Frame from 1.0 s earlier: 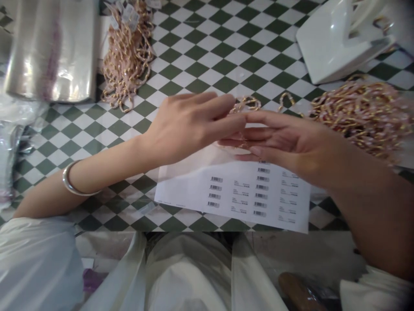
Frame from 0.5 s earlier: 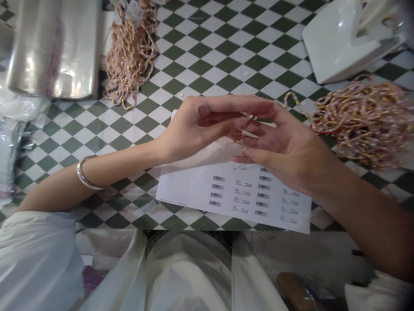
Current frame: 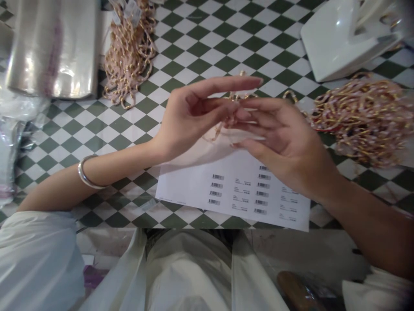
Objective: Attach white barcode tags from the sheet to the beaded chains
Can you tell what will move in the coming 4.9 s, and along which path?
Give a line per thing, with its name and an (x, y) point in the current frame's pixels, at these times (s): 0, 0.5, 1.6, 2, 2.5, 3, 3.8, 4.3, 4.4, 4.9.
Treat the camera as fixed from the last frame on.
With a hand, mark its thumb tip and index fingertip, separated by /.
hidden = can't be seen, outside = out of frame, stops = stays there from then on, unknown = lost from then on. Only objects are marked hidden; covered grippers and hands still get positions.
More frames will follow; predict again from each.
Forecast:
white barcode label sheet: (234, 172) (222, 158) (222, 155) (225, 155) (227, 156) (230, 156) (230, 157) (231, 158) stops
pink and gold beaded chain: (224, 122) (213, 115) (183, 93) (184, 92) (185, 95) (180, 94) (174, 117) stops
left hand: (235, 107)/(262, 78) (222, 106)/(246, 80) (215, 115)/(232, 97) (217, 115)/(231, 101) (218, 116)/(237, 101) (218, 94)/(239, 79) (201, 190)/(193, 141) (204, 184)/(193, 149) (203, 184)/(194, 148) (198, 181)/(197, 145)
right hand: (241, 140)/(239, 104) (227, 172)/(210, 142) (210, 179)/(192, 160) (207, 176)/(191, 154) (209, 178)/(194, 159) (203, 166)/(197, 154) (214, 173)/(195, 140) (212, 175)/(194, 144) (213, 176)/(195, 147) (221, 169)/(202, 134)

